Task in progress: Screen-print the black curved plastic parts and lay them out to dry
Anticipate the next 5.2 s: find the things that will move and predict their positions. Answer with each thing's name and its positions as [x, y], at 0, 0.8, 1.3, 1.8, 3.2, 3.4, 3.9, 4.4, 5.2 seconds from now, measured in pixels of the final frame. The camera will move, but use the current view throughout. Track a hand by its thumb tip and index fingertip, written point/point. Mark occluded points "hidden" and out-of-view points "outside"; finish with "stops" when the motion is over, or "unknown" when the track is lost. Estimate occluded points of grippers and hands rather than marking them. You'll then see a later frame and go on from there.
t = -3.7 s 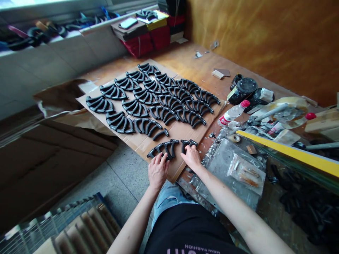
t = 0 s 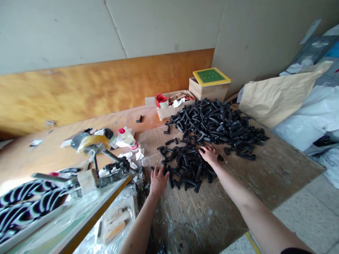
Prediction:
hinged printing screen with yellow-edged frame: [61, 220] [61, 220] [61, 220] [61, 220] outside outside outside outside hidden
small ink-covered squeegee: hidden hidden hidden hidden [69, 245] outside outside outside outside
loose bunch of black curved parts: [185, 166] [172, 217] outside stops
black curved plastic handle: hidden hidden [148, 212] [86, 242] hidden hidden hidden hidden hidden
left hand: [168, 174]/[167, 167] [167, 221]/[168, 214] outside outside outside outside outside outside unknown
right hand: [201, 150]/[202, 148] [184, 182]/[181, 175] [157, 208]/[164, 194] [106, 232]/[107, 228] [98, 208]/[99, 204] [95, 228]/[94, 227] [88, 249]/[87, 251] [110, 182]/[112, 175] [159, 187]/[156, 181]

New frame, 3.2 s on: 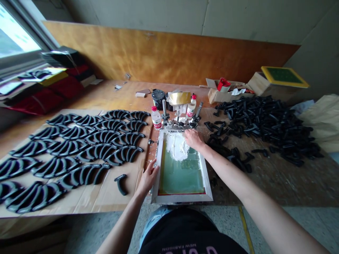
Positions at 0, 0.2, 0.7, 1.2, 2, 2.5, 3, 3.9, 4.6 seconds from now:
hinged printing screen with yellow-edged frame: [182, 166] [181, 166] [182, 166] [187, 154] [188, 130] [188, 130] [185, 165] [181, 166] [190, 132]
small ink-covered squeegee: [186, 144] [180, 146] [182, 154] [184, 136] [184, 136] [184, 136] [184, 136] [181, 155] hidden
black curved plastic handle: hidden hidden hidden hidden [214, 143] [186, 150] hidden hidden [184, 151]
left hand: [159, 166]/[157, 160] [159, 166]/[157, 160] [158, 166]/[157, 160] [147, 143]/[154, 142] unknown
right hand: [185, 137]/[184, 136] [184, 147]/[182, 147] [184, 154]/[182, 155] [201, 124]/[200, 121] [217, 146]/[213, 142] [191, 151]/[186, 148] [202, 142]/[198, 139] [184, 154]/[180, 156] [200, 137]/[200, 135]

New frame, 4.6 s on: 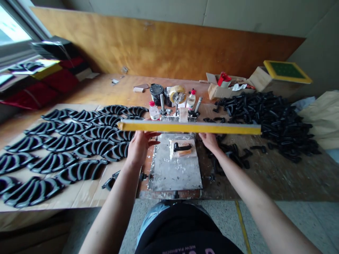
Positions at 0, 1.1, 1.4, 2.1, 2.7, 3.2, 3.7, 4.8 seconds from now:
hinged printing screen with yellow-edged frame: [188, 128] [184, 126] [184, 126] [180, 162] [179, 161] [179, 162] [187, 122] [185, 129]
small ink-covered squeegee: hidden hidden hidden [182, 136] [181, 150] [180, 140] hidden hidden
black curved plastic handle: [182, 147] hidden hidden [112, 184] stops
black curved plastic handle: hidden [208, 139] [181, 148] hidden hidden hidden [182, 148] hidden
right hand: [199, 133]/[200, 131] [209, 142]/[207, 139] [182, 148]/[180, 149] [204, 132]/[202, 126] [185, 151]/[182, 153] [179, 140]/[175, 133] [191, 143]/[191, 137] [211, 139]/[214, 136]

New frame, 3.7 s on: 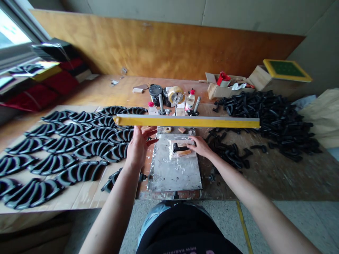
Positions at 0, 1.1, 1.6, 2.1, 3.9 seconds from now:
hinged printing screen with yellow-edged frame: [185, 122] [184, 129] [185, 126] [180, 161] [193, 123]
black curved plastic handle: [181, 148] hidden [102, 193] stops
black curved plastic handle: hidden [216, 139] [179, 148] hidden [181, 148]
right hand: [190, 144]/[190, 137] [210, 139]/[213, 136] [184, 148]/[181, 148] [201, 134]/[199, 130] [189, 148]/[186, 144]

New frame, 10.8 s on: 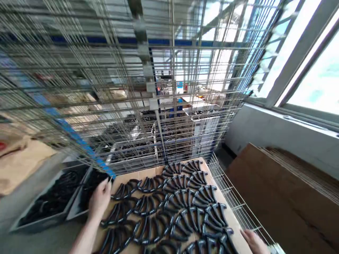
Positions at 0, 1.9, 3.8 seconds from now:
large cardboard sheet with rows of black parts: [167, 215] [162, 249] [162, 249]
hinged wire drying rack shelf: [156, 99] [170, 234] [268, 193]
plain brown cardboard sheet: [283, 201] [283, 201] outside
left hand: [110, 182]/[112, 179] outside outside
right hand: [239, 229]/[245, 239] outside outside

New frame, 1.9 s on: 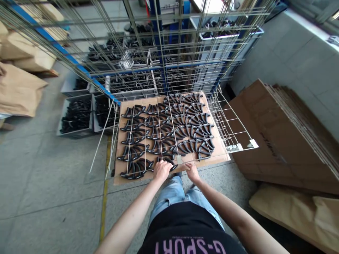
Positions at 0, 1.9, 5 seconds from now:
hinged wire drying rack shelf: [172, 131] [256, 111] hidden
plain brown cardboard sheet: [270, 141] [297, 138] hidden
left hand: [172, 165]/[172, 167] [277, 156]/[267, 156] unknown
right hand: [187, 170]/[183, 166] [325, 154]/[323, 156] unknown

